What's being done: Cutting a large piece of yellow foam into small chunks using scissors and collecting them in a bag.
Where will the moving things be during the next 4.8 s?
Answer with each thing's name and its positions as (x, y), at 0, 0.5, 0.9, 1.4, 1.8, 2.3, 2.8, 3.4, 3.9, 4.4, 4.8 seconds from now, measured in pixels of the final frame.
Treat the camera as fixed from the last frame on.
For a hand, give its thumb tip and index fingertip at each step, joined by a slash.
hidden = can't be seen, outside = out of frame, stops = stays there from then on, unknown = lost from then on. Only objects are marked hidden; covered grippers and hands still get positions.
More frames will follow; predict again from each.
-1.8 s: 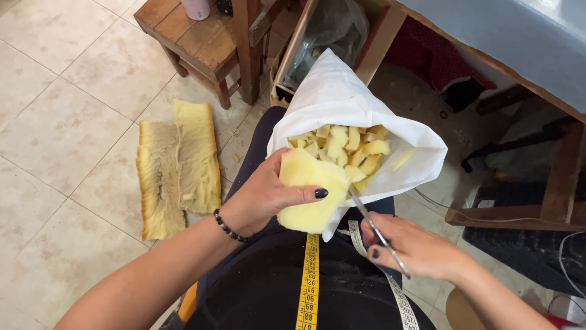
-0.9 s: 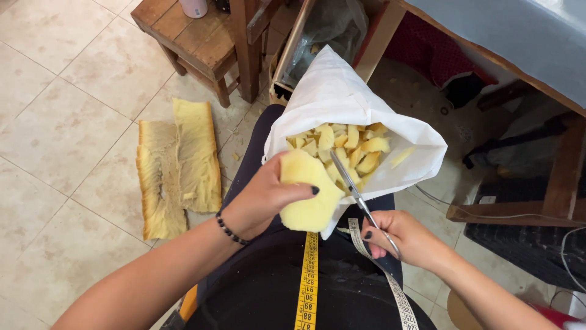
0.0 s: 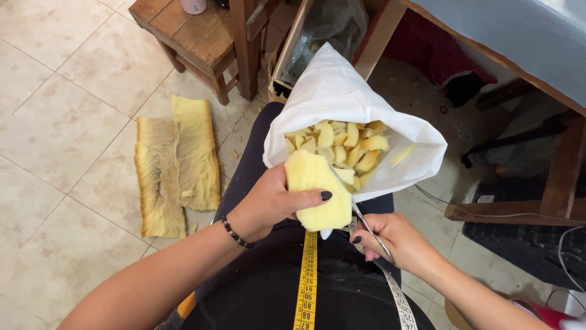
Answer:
metal scissors: (357, 211) (365, 211) (356, 207) (364, 204) (353, 199) (365, 200) (358, 204) (361, 211) (354, 204) (370, 204) (361, 204)
small yellow foam piece: (318, 190) (307, 181) (317, 181) (303, 168) (307, 171) (307, 182) (320, 186) (316, 177) (322, 178) (315, 183) (332, 188)
left hand: (325, 195)/(325, 177) (315, 193)/(320, 161) (330, 192)/(327, 166) (311, 176)/(312, 148) (320, 182)/(310, 152) (293, 197)/(279, 171) (329, 192)/(324, 186) (322, 182)/(317, 164) (331, 179)/(322, 160) (323, 180)/(325, 170) (342, 188)/(339, 184)
right hand: (353, 234)/(356, 247) (372, 248)/(377, 247) (349, 231)/(353, 243) (367, 237)/(369, 242) (346, 225)/(349, 236) (371, 236)/(371, 242) (352, 232)/(366, 243) (358, 242)/(362, 243) (349, 225)/(352, 244) (372, 238)/(380, 242) (351, 226)/(371, 233)

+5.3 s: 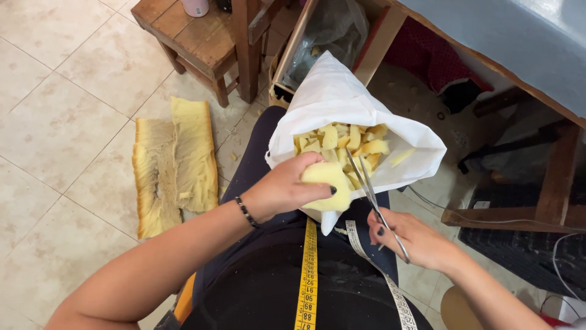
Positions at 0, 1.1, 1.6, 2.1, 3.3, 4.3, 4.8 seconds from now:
metal scissors: (372, 199) (369, 195) (362, 218) (361, 204) (366, 205) (364, 202) (358, 201)
left hand: (331, 187)/(328, 171) (331, 188)/(332, 159) (340, 199)/(338, 182) (337, 181)/(330, 168) (329, 186)/(324, 164) (329, 186)/(327, 160) (338, 186)/(330, 167)
right hand: (369, 225)/(374, 236) (368, 228)/(375, 238) (350, 243)/(367, 237) (356, 228)/(365, 243) (363, 232)/(369, 245) (360, 222)/(367, 242) (351, 220)/(354, 230)

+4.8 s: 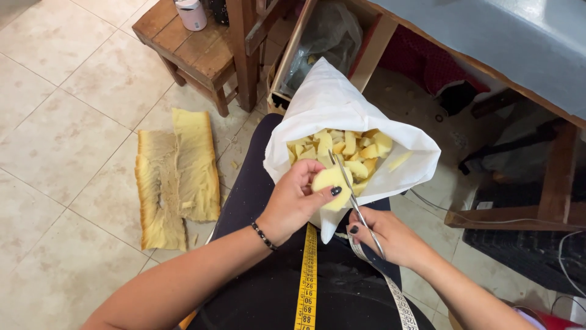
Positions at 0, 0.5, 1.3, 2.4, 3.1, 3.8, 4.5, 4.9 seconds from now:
metal scissors: (355, 204) (369, 199) (361, 200) (370, 207) (364, 205) (360, 203) (357, 210) (358, 200)
left hand: (334, 189)/(326, 171) (321, 182)/(318, 160) (336, 188)/(327, 167) (332, 194)/(316, 165) (337, 185)/(314, 152) (339, 182)/(334, 172) (333, 191)/(325, 177) (329, 190)/(330, 171)
right hand: (350, 223)/(353, 233) (368, 224)/(370, 239) (360, 224)/(367, 241) (369, 236)/(378, 239) (360, 230)/(376, 244) (355, 227)/(368, 239) (351, 235)/(360, 242) (353, 225)/(364, 246)

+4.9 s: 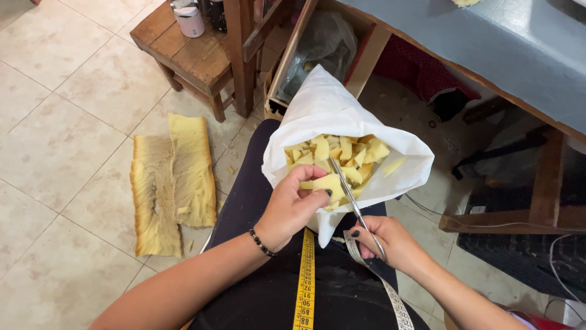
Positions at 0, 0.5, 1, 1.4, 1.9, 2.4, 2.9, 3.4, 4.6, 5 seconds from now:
metal scissors: (354, 205) (354, 212) (363, 210) (354, 207) (358, 210) (358, 206) (356, 209) (356, 203) (376, 193) (386, 176)
small yellow foam piece: (328, 187) (335, 189) (332, 178) (338, 189) (333, 178) (339, 184) (340, 188) (333, 177) hidden hidden
left hand: (327, 196)/(328, 177) (340, 199)/(329, 188) (331, 186)/(321, 170) (335, 189)/(335, 181) (330, 183)/(329, 165) (337, 194)/(331, 174) (341, 191)/(331, 174) (329, 186)/(325, 170) (324, 177)/(325, 178) (367, 174)/(361, 164)
right hand: (350, 229)/(361, 251) (349, 236)/(364, 244) (367, 233)/(368, 249) (351, 230)/(361, 248) (358, 234)/(364, 250) (352, 227)/(359, 242) (356, 235)/(359, 244) (352, 227)/(367, 247) (383, 222)/(400, 236) (407, 191)/(403, 220)

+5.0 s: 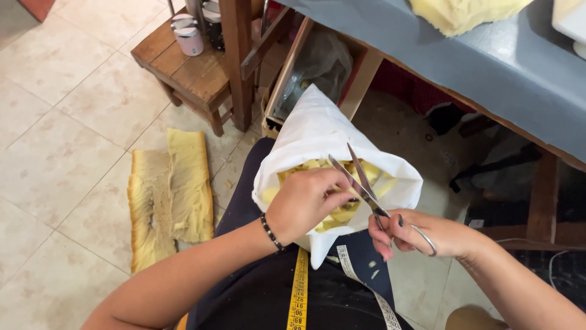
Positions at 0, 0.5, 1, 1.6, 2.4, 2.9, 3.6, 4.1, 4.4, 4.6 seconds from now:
metal scissors: (373, 202) (407, 167) (370, 130) (423, 162) (396, 176) (413, 162) (420, 164) (423, 174) (425, 177) (413, 175)
white fabric bag: (331, 167) (324, 163) (320, 159) (326, 154) (311, 160) (316, 159) (311, 166) (312, 169) (309, 174) (304, 175)
left hand: (354, 200)/(349, 189) (324, 210)/(346, 196) (322, 166)/(338, 154) (331, 190)/(339, 171) (328, 189)/(330, 191) (331, 173)/(335, 170) (319, 234)/(316, 236) (307, 209)/(310, 185) (295, 211)/(301, 195) (303, 202)/(307, 188)
right hand: (392, 219)/(391, 245) (378, 185)/(391, 155) (349, 154)/(357, 149) (387, 186)/(398, 173) (369, 208)/(369, 210) (382, 186)/(385, 187) (384, 190)/(390, 190) (393, 194)/(404, 193) (386, 205)/(393, 201) (371, 206)/(381, 203)

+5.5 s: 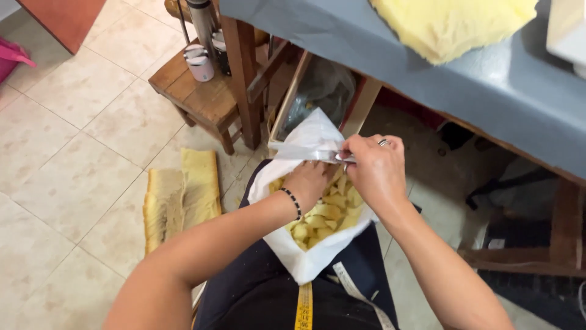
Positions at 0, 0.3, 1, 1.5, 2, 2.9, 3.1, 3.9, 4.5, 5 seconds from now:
metal scissors: (322, 155) (334, 130) (450, 208) (467, 219) (551, 226) (344, 272) (338, 260) (353, 267) (339, 247) (329, 250)
white fabric bag: (313, 197) (322, 197) (341, 189) stops
large yellow foam sheet: (451, 24) (451, 24) outside (483, 6) (403, 196) (196, 204) (212, 223) (222, 209) (231, 207) (224, 224)
left hand: (325, 188)/(328, 173) (346, 162)/(348, 142) (415, 102)/(479, 27) (404, 33)/outside (258, 227)/(272, 198) (228, 266)/(236, 227) (244, 281)/(247, 244) (240, 263)/(246, 238) (250, 254)/(258, 239) (266, 276)/(257, 241)
right hand: (347, 165)/(348, 155) (345, 150)/(355, 142) (428, 228)/(428, 228) (456, 248)/(431, 230) (480, 199)/(514, 153) (341, 304)/(324, 289) (328, 289)/(326, 286) (340, 290)/(355, 291) (337, 269)/(346, 294) (324, 272)/(316, 293)

